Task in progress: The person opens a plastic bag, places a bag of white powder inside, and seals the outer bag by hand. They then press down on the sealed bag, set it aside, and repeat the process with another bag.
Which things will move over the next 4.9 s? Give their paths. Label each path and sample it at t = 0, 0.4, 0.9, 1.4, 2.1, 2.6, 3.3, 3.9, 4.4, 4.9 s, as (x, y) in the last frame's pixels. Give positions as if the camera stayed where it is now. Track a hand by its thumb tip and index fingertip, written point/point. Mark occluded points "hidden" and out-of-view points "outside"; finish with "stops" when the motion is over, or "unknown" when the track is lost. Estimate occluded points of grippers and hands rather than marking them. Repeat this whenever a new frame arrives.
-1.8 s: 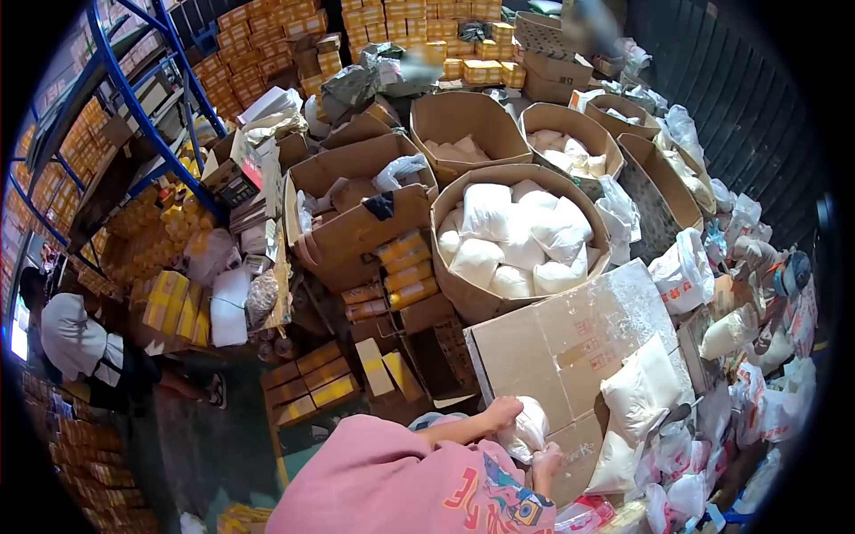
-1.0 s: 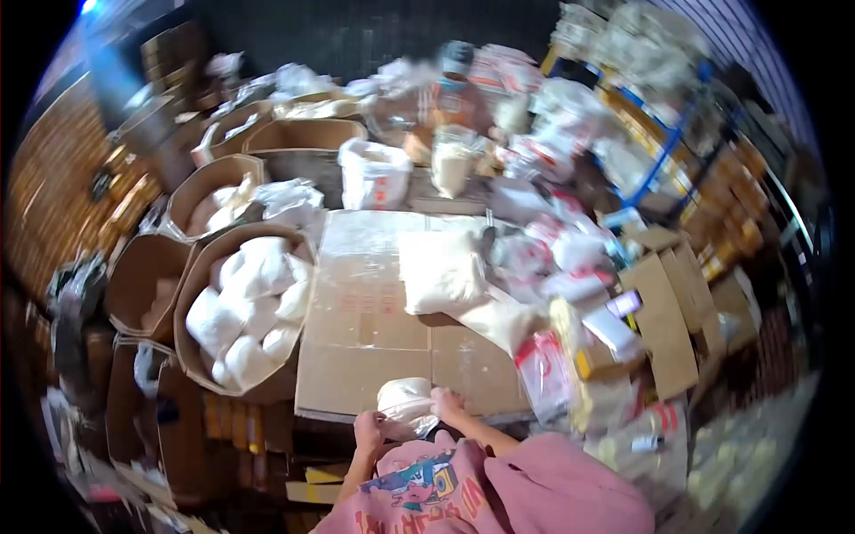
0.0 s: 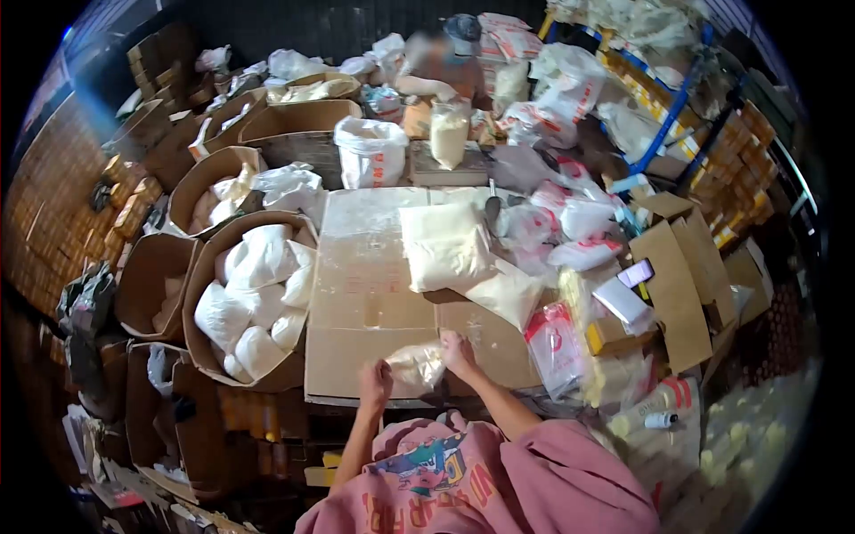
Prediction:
clear zip bag of white powder: (415, 367) (419, 359) (420, 365) (418, 376) (449, 306) (443, 359) (439, 371) stops
left hand: (384, 370)/(386, 370) (388, 357)/(387, 348) (374, 380)/(372, 378) (378, 383)/(373, 392) (409, 334)/(403, 342) (416, 404)/(413, 407) (418, 405)/(414, 405) (476, 401)/(475, 401) stops
right hand: (442, 348)/(447, 345) (449, 350)/(460, 345) (459, 359)/(464, 361) (449, 378)/(453, 393) (481, 329)/(483, 334) (476, 396)/(479, 399) stops

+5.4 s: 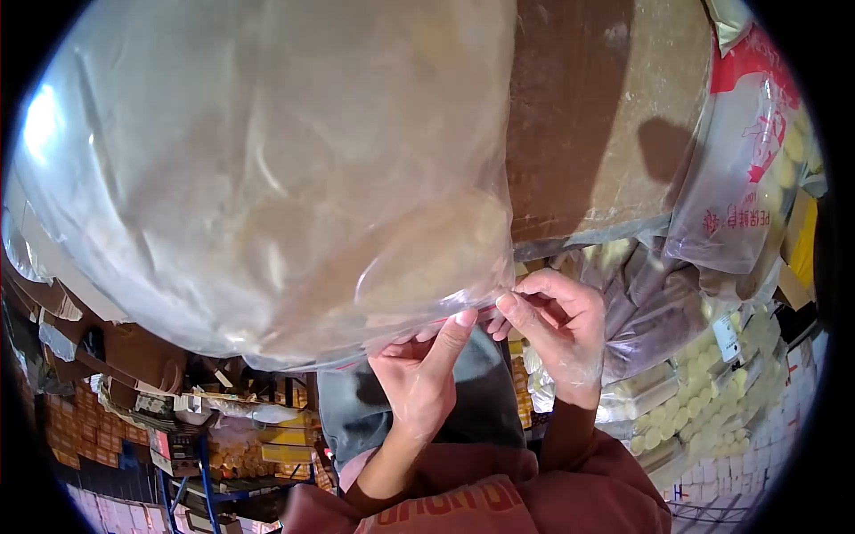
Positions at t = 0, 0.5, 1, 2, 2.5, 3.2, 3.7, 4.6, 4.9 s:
clear zip bag of white powder: (281, 160) (281, 155) (287, 162) (321, 147) (346, 142) (375, 126) (407, 101) (401, 118) (392, 117)
left hand: (464, 321)/(444, 296) (435, 321)/(437, 313) (410, 315)/(408, 303) (409, 329)/(392, 302) (389, 334)/(364, 307) (354, 344)/(336, 323) (336, 346)/(322, 321) stops
right hand: (503, 304)/(499, 300) (484, 313)/(476, 306) (455, 313)/(454, 294) (428, 319)/(429, 307) (418, 321)/(429, 298) (436, 317)/(452, 297) (450, 320)/(467, 270) (451, 322)/(473, 281) (436, 325)/(459, 283)

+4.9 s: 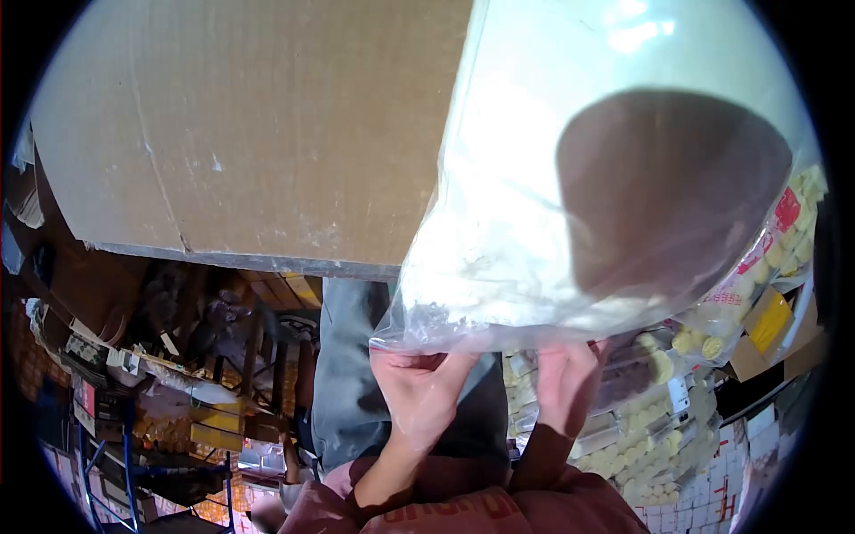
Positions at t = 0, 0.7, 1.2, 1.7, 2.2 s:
clear zip bag of white powder: (594, 160) (606, 159) (624, 158) (620, 159) (640, 121)
left hand: (482, 337)/(467, 310) (461, 341)/(450, 318) (448, 343)/(438, 322) (418, 346)/(409, 332) (395, 345)/(394, 331)
right hand: (551, 332)/(571, 300) (499, 337)/(507, 312) (503, 335)/(524, 299) (515, 335)/(549, 287) (526, 324)/(547, 297)

